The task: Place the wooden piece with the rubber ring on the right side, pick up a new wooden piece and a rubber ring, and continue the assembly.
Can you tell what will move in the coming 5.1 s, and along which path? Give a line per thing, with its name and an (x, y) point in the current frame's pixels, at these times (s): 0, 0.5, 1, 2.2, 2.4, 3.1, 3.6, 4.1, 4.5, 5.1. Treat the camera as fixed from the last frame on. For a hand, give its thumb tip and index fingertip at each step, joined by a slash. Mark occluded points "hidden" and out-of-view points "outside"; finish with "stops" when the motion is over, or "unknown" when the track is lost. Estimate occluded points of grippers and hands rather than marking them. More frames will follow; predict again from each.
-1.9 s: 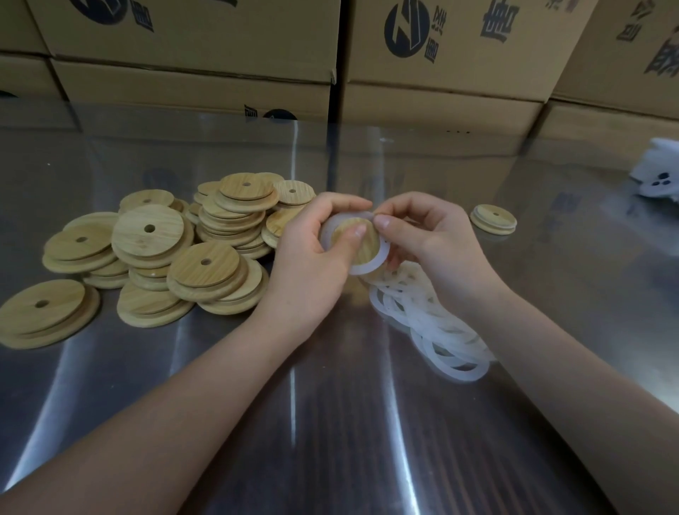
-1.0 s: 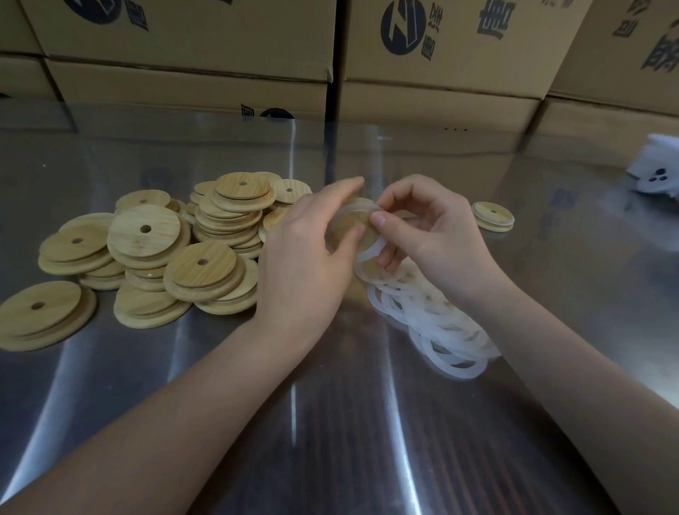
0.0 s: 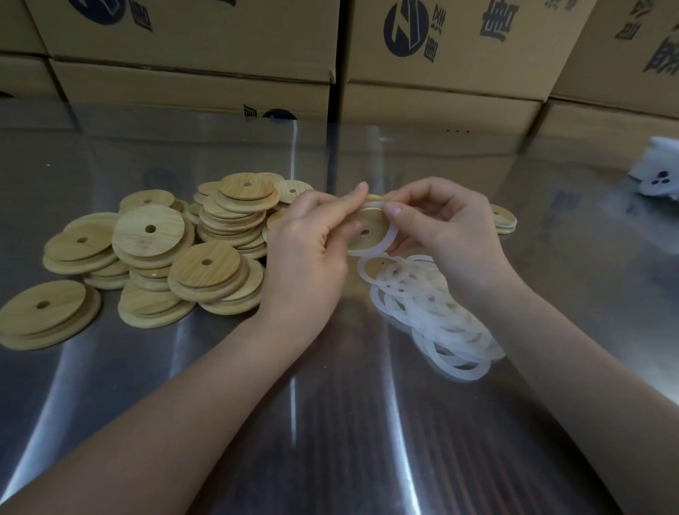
round bamboo lid: (365, 224) (367, 227) (354, 223) (354, 221) (358, 226) (356, 224) (356, 222) (348, 220) (347, 221) (355, 218)
translucent white rubber ring: (368, 230) (369, 230) (359, 228) (356, 226) (361, 231) (361, 226) (363, 226) (351, 225) (349, 223) (358, 221)
left hand: (347, 219)/(356, 174) (355, 224)/(364, 199) (359, 226)/(358, 197) (363, 229)/(368, 209) (366, 222)/(371, 191) (355, 214)/(367, 200) (351, 217)/(366, 198) (369, 220)/(368, 200) (355, 210)/(353, 199) (365, 225)/(372, 204)
right hand: (385, 209)/(387, 209) (387, 212)/(389, 214) (380, 213)/(383, 212) (381, 223)/(384, 225) (382, 215)/(382, 214) (385, 209)/(386, 208) (390, 212)/(389, 212) (377, 222)/(377, 219) (371, 218)/(377, 210) (385, 213)/(385, 213)

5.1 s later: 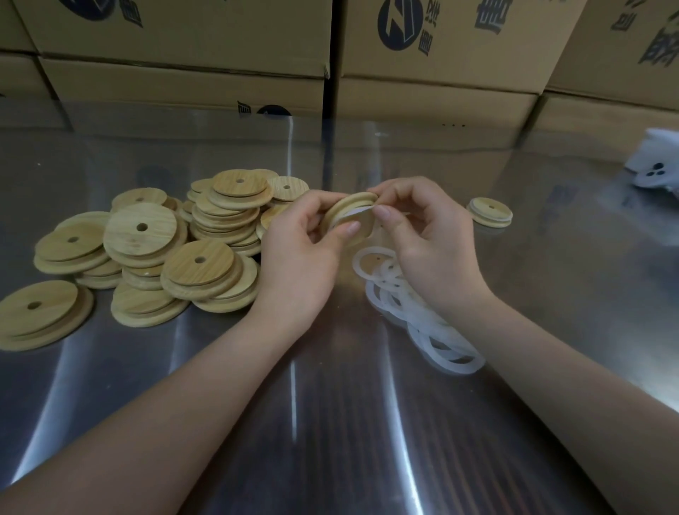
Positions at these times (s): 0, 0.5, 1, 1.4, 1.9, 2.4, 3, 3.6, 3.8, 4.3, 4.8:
left hand: (360, 221)/(366, 199) (357, 228)/(363, 207) (361, 230)/(366, 208) (358, 217)/(363, 193) (358, 211)/(364, 192) (360, 221)/(366, 195) (354, 222)/(364, 194) (354, 223)/(363, 194) (358, 222)/(366, 196) (357, 207)/(358, 194) (354, 202)/(357, 191)

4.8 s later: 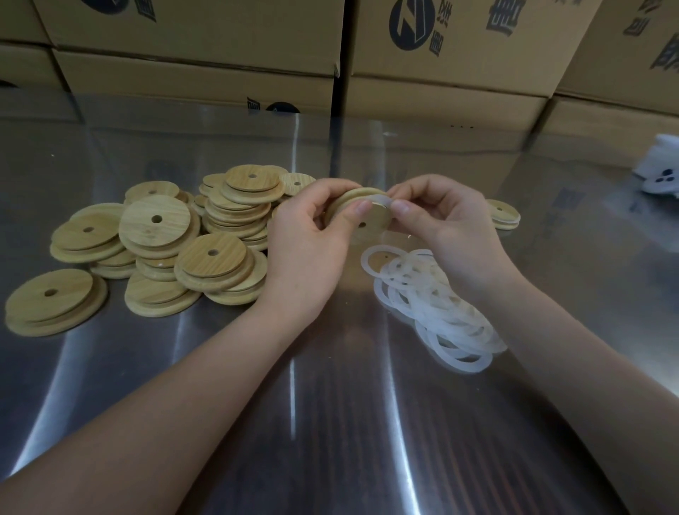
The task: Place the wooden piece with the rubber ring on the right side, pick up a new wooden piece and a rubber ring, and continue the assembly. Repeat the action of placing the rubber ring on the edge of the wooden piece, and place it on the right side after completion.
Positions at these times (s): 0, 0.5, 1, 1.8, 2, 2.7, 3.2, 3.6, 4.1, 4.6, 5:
round bamboo lid: (359, 213) (358, 215) (358, 222) (356, 223) (351, 217) (367, 212) (446, 204) (456, 215) (462, 217) (467, 219) (482, 215)
translucent white rubber ring: (363, 217) (363, 217) (362, 223) (360, 224) (356, 218) (369, 214) (446, 206) (456, 217) (463, 218) hidden hidden
bamboo lid with fitted ring: (501, 213) (501, 213) (501, 213) (501, 213) (501, 213) (501, 213) (501, 213) (501, 213) (504, 212) (507, 212) (528, 208)
left hand: (367, 200)/(370, 188) (363, 199)/(368, 192) (358, 203)/(363, 196) (345, 200)/(356, 185) (340, 195)/(351, 184) (344, 196)/(348, 176) (363, 230)/(383, 224) (367, 247)/(392, 243) (370, 251)/(394, 248) (367, 246)/(391, 248) (339, 225)/(359, 223)
right hand: (391, 206)/(389, 207) (390, 205)/(389, 207) (388, 209)/(386, 213) (386, 209)/(382, 207) (387, 209)/(386, 214) (392, 204)/(403, 189) (459, 205)/(463, 197) (454, 214)/(475, 211) (462, 217)/(467, 204) (446, 230)/(441, 221) (459, 230)/(459, 220)

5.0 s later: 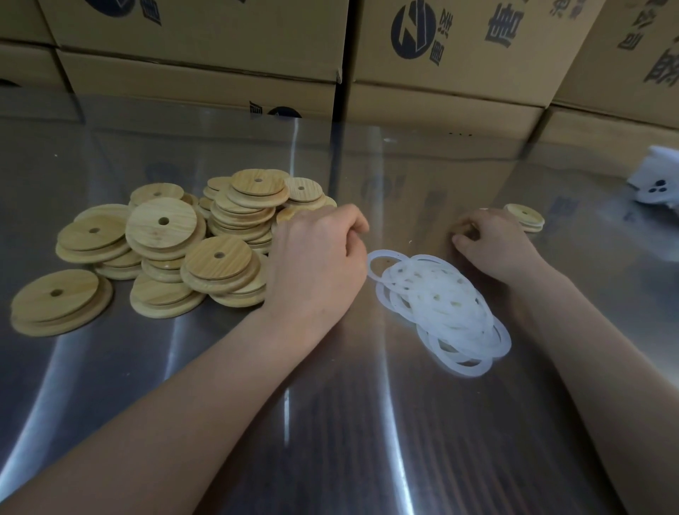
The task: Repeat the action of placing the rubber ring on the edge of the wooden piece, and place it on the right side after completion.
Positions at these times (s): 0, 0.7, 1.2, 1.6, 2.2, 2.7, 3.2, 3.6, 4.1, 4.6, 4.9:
round bamboo lid: (483, 222) (506, 222) stops
round bamboo lid: (294, 218) hidden hidden (318, 228) (352, 219) (353, 223) (345, 222) (359, 228) (381, 234) (381, 237) (379, 231)
translucent white rubber ring: (388, 267) (388, 267) (380, 269) (382, 268) (388, 246) (408, 231) (412, 222) (395, 229) (387, 240) (384, 240) (380, 234)
left hand: (343, 230)/(363, 228) (328, 239)/(317, 220) (332, 231)/(326, 214) (347, 242)/(318, 205) (401, 228)/(350, 198) (378, 187)/(353, 213) (339, 201)/(345, 198) (358, 186)/(361, 193) (379, 243)/(379, 194) (373, 245)/(378, 194) (370, 236)/(381, 201)
right hand: (458, 236)/(459, 226) (393, 243)/(388, 239) (392, 252)/(379, 238) (393, 245)/(381, 242) (400, 226)/(396, 229) (406, 212)/(407, 211) (419, 197)/(419, 199) (403, 203)/(405, 203) (393, 211)/(391, 207) stops

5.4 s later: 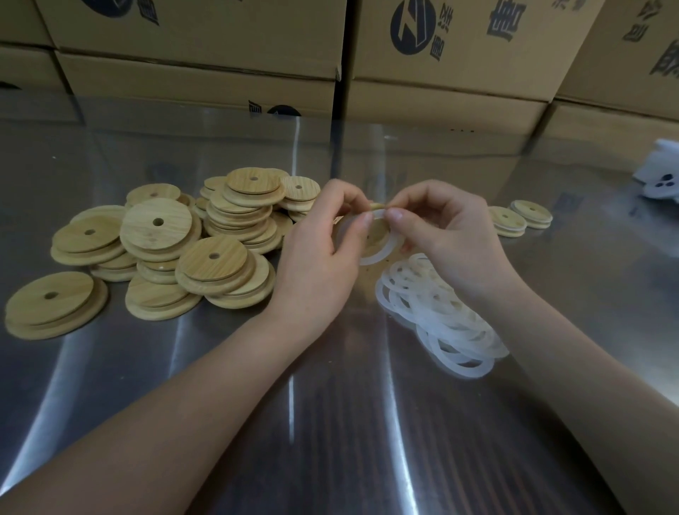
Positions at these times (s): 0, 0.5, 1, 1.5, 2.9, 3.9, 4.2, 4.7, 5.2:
round bamboo lid: (369, 228) (372, 228) (371, 233) (378, 233) (364, 216) (359, 216) (362, 215) (359, 216) (353, 216)
translucent white rubber ring: (369, 237) (373, 237) (373, 242) (379, 238) (369, 221) (362, 222) (364, 221) (366, 224) (360, 220)
left hand: (369, 213)/(369, 210) (371, 215)/(365, 212) (369, 222)/(368, 216) (374, 226)/(384, 201) (367, 212)/(370, 191) (364, 227)/(374, 206) (369, 227)/(375, 207) (374, 223)/(372, 203) (376, 221)/(370, 192)

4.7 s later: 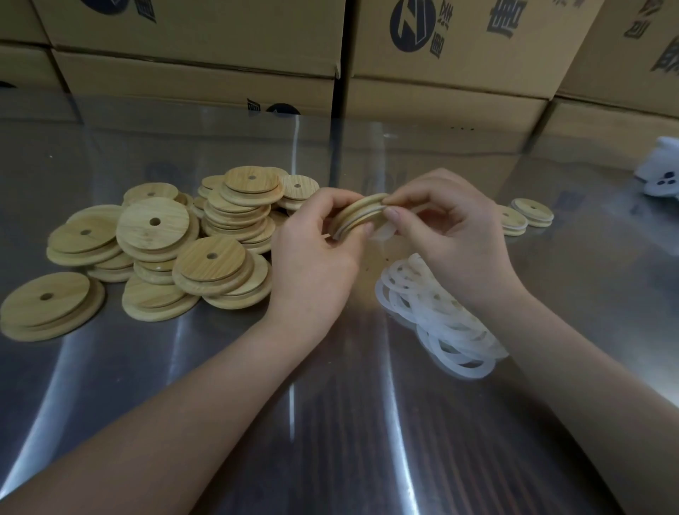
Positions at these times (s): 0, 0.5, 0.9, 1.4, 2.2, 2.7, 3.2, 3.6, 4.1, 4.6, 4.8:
left hand: (374, 223)/(371, 201) (376, 221)/(370, 191) (360, 223)/(369, 190) (369, 224)/(376, 190) (372, 212)/(368, 191) (371, 216)/(373, 189) (360, 222)/(372, 194) (366, 229)/(372, 202) (370, 221)/(371, 197) (372, 215)/(371, 188) (378, 216)/(375, 185)
right hand: (387, 209)/(385, 204) (385, 212)/(383, 210) (393, 208)/(391, 207) (392, 210)/(391, 207) (386, 208)/(389, 199) (389, 211)/(388, 212) (390, 212)/(391, 212) (389, 217)/(386, 218) (384, 217)/(383, 215) (387, 209)/(386, 211) (396, 205)/(393, 210)

